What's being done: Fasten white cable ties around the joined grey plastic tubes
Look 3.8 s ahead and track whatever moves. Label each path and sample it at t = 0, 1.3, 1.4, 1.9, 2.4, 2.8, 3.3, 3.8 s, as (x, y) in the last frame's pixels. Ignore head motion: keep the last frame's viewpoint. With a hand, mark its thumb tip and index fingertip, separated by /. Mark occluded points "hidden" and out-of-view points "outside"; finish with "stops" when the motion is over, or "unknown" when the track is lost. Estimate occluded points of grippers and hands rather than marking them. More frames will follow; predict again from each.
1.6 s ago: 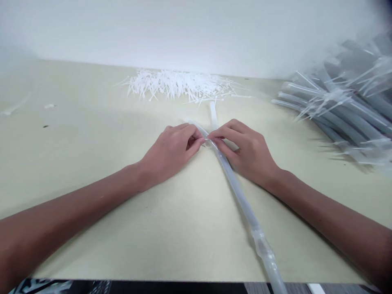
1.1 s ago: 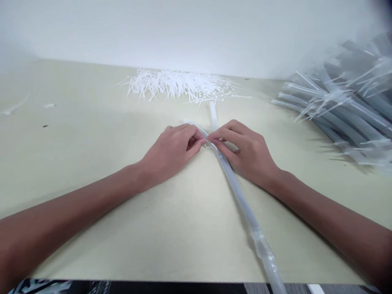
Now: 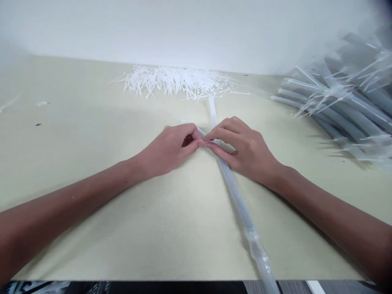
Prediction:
Y-shaped grey plastic tube assembly: (230, 180) (226, 183) (232, 181) (251, 167) (250, 169) stops
white cable tie: (203, 145) (207, 145) (210, 145) (211, 144) (212, 145) stops
left hand: (201, 141)/(197, 148) (199, 146)/(197, 149) (202, 147)/(200, 150) (200, 155)/(196, 159) (202, 155)/(192, 159) (199, 155)/(190, 157) (200, 156)/(190, 158) (200, 160)/(189, 162)
right hand: (211, 145)/(205, 144) (214, 155)/(220, 139) (215, 154)/(218, 138) (222, 141)/(213, 137) (215, 144)/(214, 139) stops

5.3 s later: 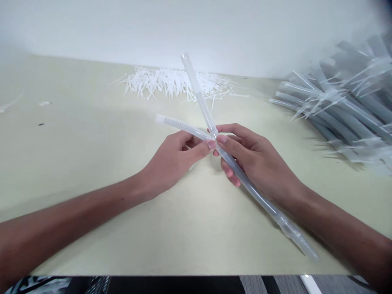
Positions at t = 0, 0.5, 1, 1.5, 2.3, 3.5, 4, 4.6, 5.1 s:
Y-shaped grey plastic tube assembly: (237, 170) (239, 169) (251, 166) (243, 178) (235, 174) (241, 174) (244, 170) (237, 173) (242, 174)
white cable tie: (205, 149) (207, 148) (216, 141) (215, 146) (210, 140) (211, 145) (217, 135) (211, 138) (214, 138)
left hand: (217, 141)/(212, 153) (215, 143)/(211, 149) (214, 147)/(196, 173) (219, 148)/(200, 175) (215, 139)/(208, 148) (213, 149)/(205, 174) (211, 138)/(211, 160) (217, 138)/(210, 145) (217, 140)/(210, 147)
right hand: (222, 136)/(209, 133) (224, 136)/(211, 136) (232, 126)/(222, 139) (220, 135)/(225, 151) (220, 139)/(216, 159) (219, 136)/(221, 153) (232, 126)/(226, 149) (220, 133)/(218, 156) (224, 133)/(222, 157)

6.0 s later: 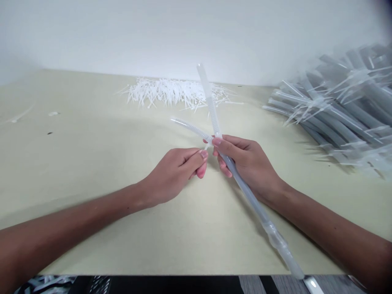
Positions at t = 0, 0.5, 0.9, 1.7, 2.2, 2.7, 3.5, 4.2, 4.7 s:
Y-shaped grey plastic tube assembly: (236, 175) (235, 180) (238, 175) (223, 179) (222, 179) (234, 174) (232, 177) stops
white cable tie: (207, 147) (207, 149) (208, 145) (205, 148) (205, 148) (205, 148) (203, 149) (192, 163) (199, 156)
left hand: (205, 152)/(195, 177) (206, 153)/(197, 176) (207, 137)/(209, 152) (207, 142)/(199, 156) (207, 140)/(199, 157) (201, 155)/(188, 173) (197, 158)/(186, 170) (205, 147)/(200, 158) (207, 152)/(206, 156)
right hand: (218, 140)/(216, 156) (215, 141)/(208, 147) (222, 136)/(216, 155) (213, 148)/(199, 148) (213, 148)/(200, 151) (222, 143)/(219, 157) (214, 148)/(209, 153) (214, 149)/(201, 151) (217, 150)/(203, 155)

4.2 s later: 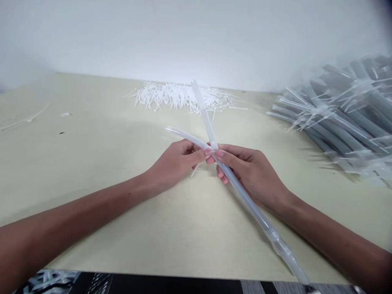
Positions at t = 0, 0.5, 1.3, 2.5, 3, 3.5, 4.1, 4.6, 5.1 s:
Y-shaped grey plastic tube assembly: (233, 180) (236, 182) (243, 181) (239, 183) (228, 180) (227, 179) (225, 181) (220, 182) (222, 184)
white cable tie: (198, 166) (206, 159) (213, 152) (211, 153) (205, 151) (205, 150) (202, 151) stops
white cable tie: hidden hidden hidden hidden hidden hidden (216, 112) (224, 119) (205, 140)
left hand: (211, 151)/(206, 161) (213, 155)/(212, 160) (209, 150)/(211, 172) (207, 158)/(199, 171) (208, 163)/(198, 170) (206, 163)/(199, 171) (208, 161)/(212, 147) (203, 153)/(208, 139) (204, 146)/(205, 147)
right hand: (220, 153)/(206, 154) (223, 154)/(208, 158) (227, 146)/(217, 160) (220, 150)/(218, 153) (216, 148)/(217, 143) (222, 107)/(218, 104) (225, 107)/(224, 109) (240, 111)/(240, 116) (209, 144)/(207, 152)

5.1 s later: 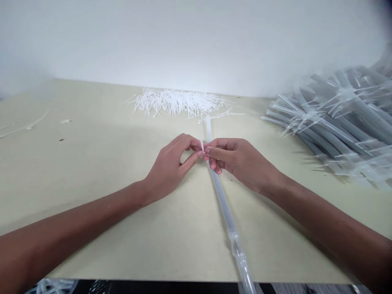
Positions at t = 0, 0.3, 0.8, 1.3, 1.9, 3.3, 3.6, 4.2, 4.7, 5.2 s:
Y-shaped grey plastic tube assembly: (219, 189) (219, 189) (219, 189) (208, 185) (207, 184) (200, 189) stops
white cable tie: (203, 147) (214, 145) (197, 134) (188, 137) (197, 142) (199, 151) (200, 152) (200, 154) (201, 160) (205, 160)
left hand: (201, 152)/(202, 153) (199, 155)/(205, 153) (190, 145)/(195, 137) (176, 136)/(181, 137) (179, 138)/(189, 139) (195, 153)/(200, 150) (196, 155)/(200, 152) (196, 151)/(198, 154) (199, 157)/(197, 157) (198, 157)/(197, 158)
right hand: (206, 151)/(204, 158) (209, 149)/(201, 159) (219, 155)/(204, 141) (214, 152)/(204, 144) (214, 150)/(203, 141) (207, 156)/(200, 152) (209, 155)/(200, 151) (208, 155)/(198, 151) (206, 157)/(197, 146) (215, 162)/(211, 160)

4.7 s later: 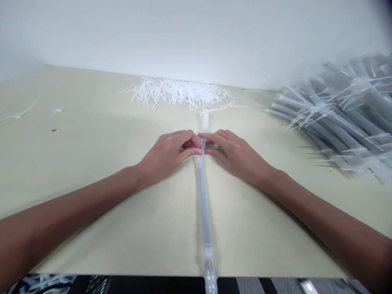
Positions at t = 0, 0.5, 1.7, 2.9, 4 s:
left hand: (202, 150)/(199, 150) (201, 149)/(199, 151) (199, 149)/(199, 149) (195, 144)/(197, 147) (197, 143)/(196, 147)
right hand: (208, 150)/(199, 139) (218, 156)/(213, 154) (208, 149)/(205, 149) (209, 149)/(206, 145) (210, 149)/(206, 149)

